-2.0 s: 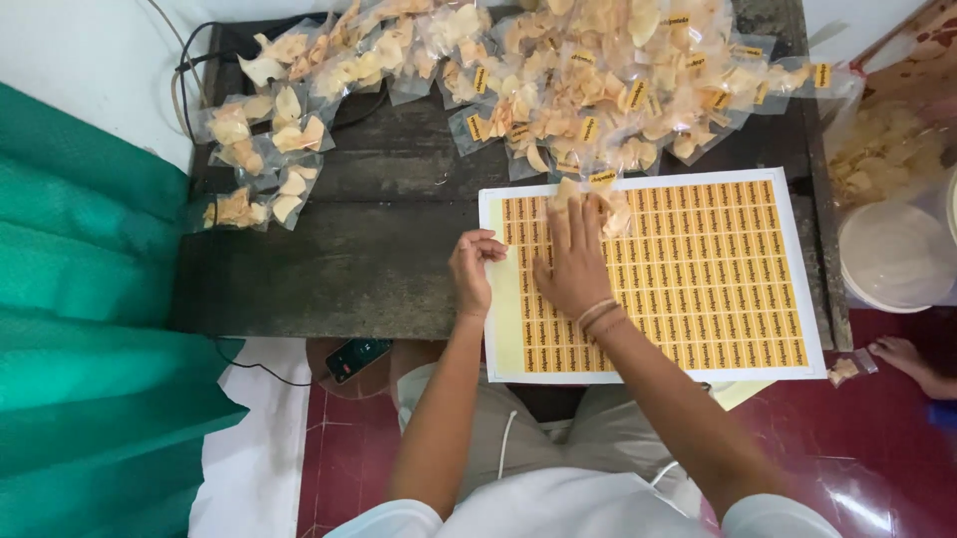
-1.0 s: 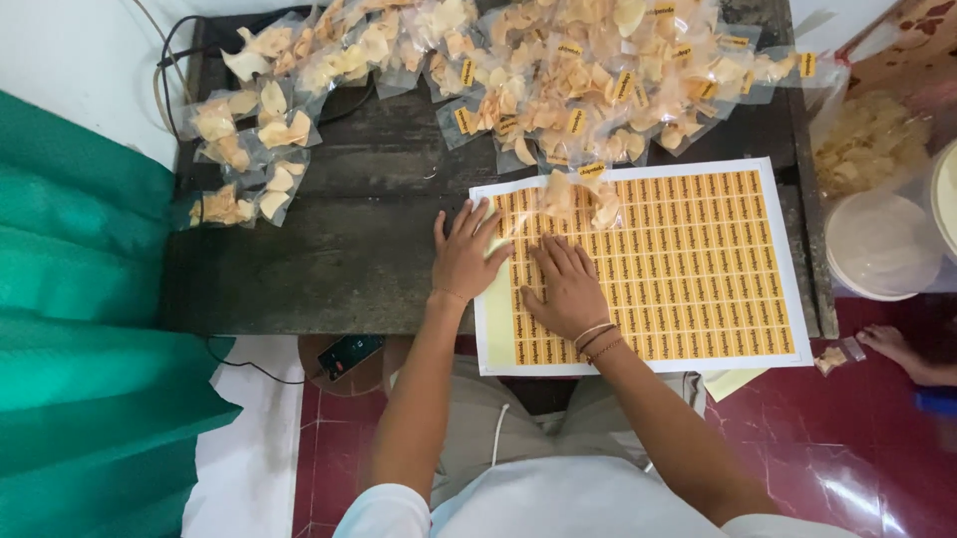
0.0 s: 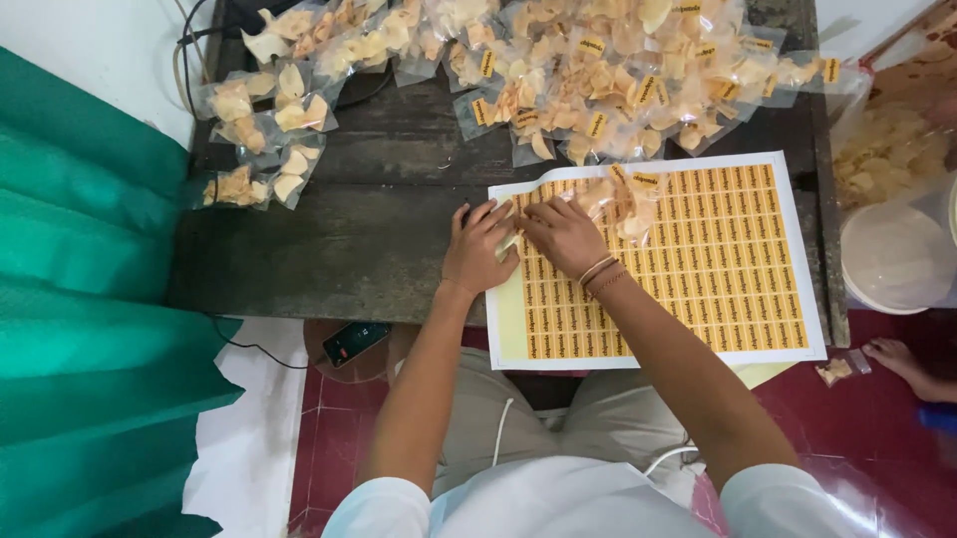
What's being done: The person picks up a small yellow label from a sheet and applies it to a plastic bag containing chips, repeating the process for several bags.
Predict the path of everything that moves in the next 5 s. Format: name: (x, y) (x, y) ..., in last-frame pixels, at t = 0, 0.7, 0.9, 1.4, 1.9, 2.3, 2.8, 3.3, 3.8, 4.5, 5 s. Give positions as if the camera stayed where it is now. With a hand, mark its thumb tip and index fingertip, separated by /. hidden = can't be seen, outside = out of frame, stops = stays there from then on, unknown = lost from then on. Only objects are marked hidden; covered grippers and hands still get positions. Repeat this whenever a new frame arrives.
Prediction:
left hand: (513, 246)/(518, 220) (507, 235)/(505, 240) (505, 237)/(505, 232) (498, 226)/(493, 219) (502, 223)/(494, 213) (506, 225)/(503, 219) (511, 226)/(509, 225) (512, 229)/(512, 226) (511, 228)/(512, 226) (505, 233)/(506, 230) (508, 239)/(509, 230)

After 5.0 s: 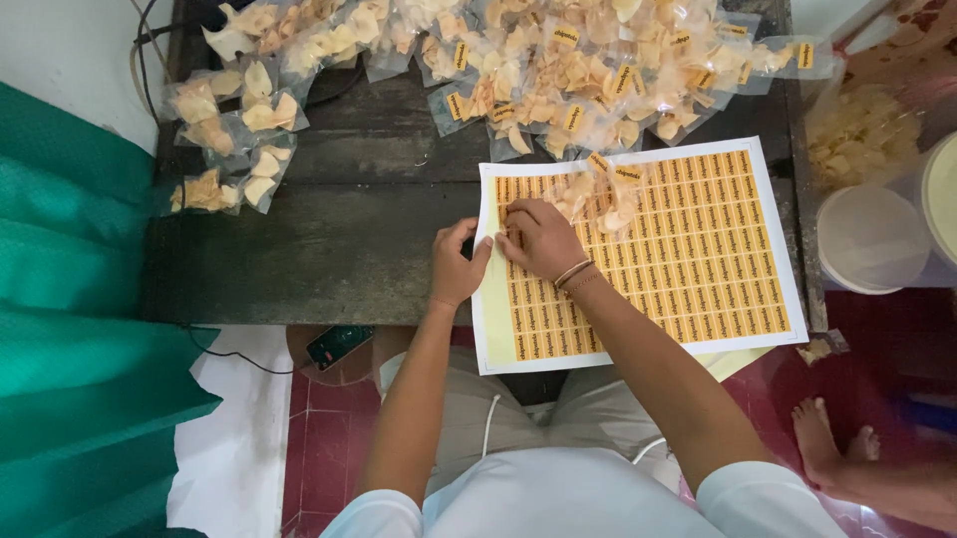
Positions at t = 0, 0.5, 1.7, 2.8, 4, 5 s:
small yellow label: (504, 224) (504, 223) (505, 222) (504, 220) (509, 206) (547, 203)
small clear bag of chips: (265, 173) (265, 173) (265, 173) (265, 173) (312, 209) (528, 224)
left hand: (487, 240)/(488, 231) (487, 238)/(486, 229) (488, 241)/(489, 224) (485, 238)/(475, 214) (319, 231)/(306, 206) (527, 241)/(527, 215)
right hand: (502, 236)/(510, 222) (505, 232)/(508, 218) (502, 237)/(509, 224) (510, 228)/(513, 225) (521, 216)/(524, 212) (559, 210)/(557, 218)

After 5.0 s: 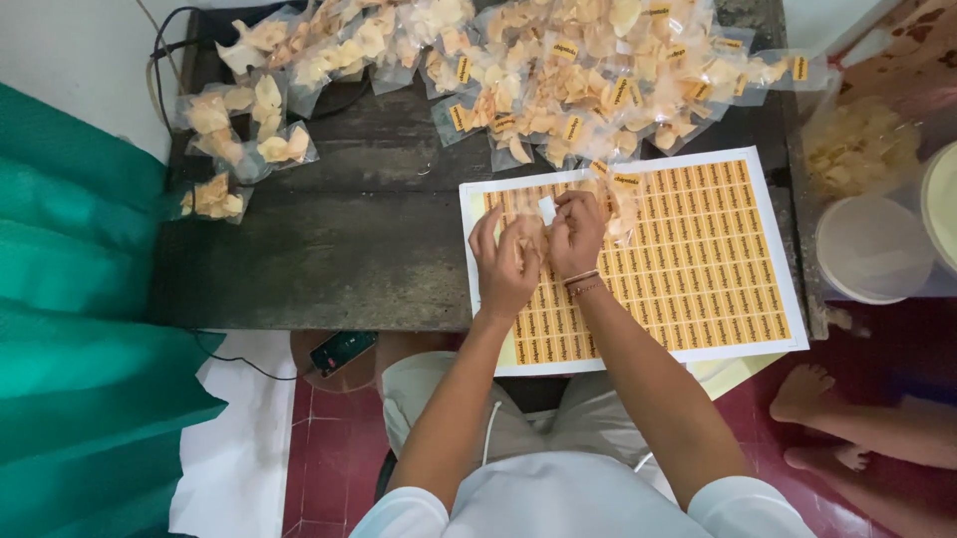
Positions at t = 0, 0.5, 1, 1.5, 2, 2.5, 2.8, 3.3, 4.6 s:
left hand: (527, 245)/(527, 220) (539, 232)/(535, 232) (524, 226)/(525, 228) (536, 239)/(520, 213) (543, 237)/(522, 211) (543, 249)/(522, 202) (543, 250)/(533, 202) stops
right hand: (559, 215)/(557, 224) (542, 225)/(547, 232) (539, 226)/(533, 219) (559, 217)/(556, 218) (556, 220)/(555, 226) stops

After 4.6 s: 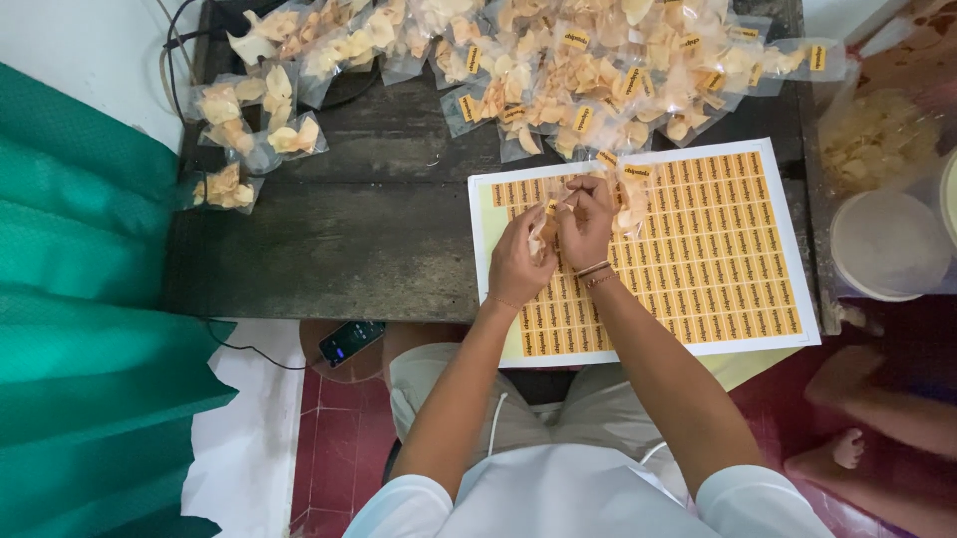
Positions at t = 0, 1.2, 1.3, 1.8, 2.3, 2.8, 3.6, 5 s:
right hand: (560, 207)/(565, 219) (554, 202)/(565, 215) (555, 202)/(564, 214) (554, 202)/(564, 214) (562, 208)/(563, 213) (561, 207)/(562, 215) (556, 204)/(561, 214) (557, 209)/(552, 199)

